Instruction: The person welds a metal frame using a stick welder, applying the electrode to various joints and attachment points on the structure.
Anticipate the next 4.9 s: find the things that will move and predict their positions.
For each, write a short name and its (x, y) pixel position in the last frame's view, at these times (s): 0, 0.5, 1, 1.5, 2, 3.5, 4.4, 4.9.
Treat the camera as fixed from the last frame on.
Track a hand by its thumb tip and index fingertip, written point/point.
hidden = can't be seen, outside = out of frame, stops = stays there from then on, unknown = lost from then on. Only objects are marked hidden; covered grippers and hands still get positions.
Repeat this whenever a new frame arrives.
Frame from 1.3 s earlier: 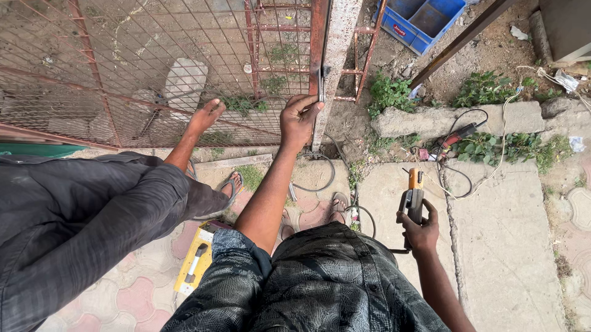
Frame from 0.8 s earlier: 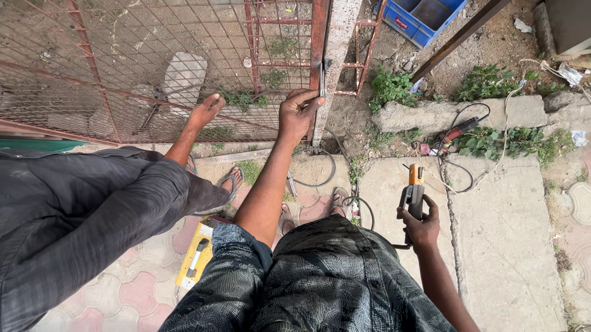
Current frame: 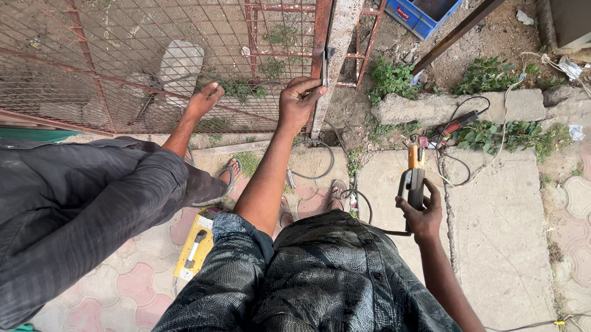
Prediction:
welding electrode holder: (416, 179) (393, 140) (352, 105) (352, 103) (350, 103) (360, 102) (420, 153) (448, 172)
right hand: (397, 200)/(426, 180) (395, 161)/(409, 137) (366, 131)/(367, 103) (367, 128)/(366, 100) (366, 126)/(364, 98) (375, 126)/(371, 96) (424, 179)/(437, 157) (445, 194)/(462, 175)

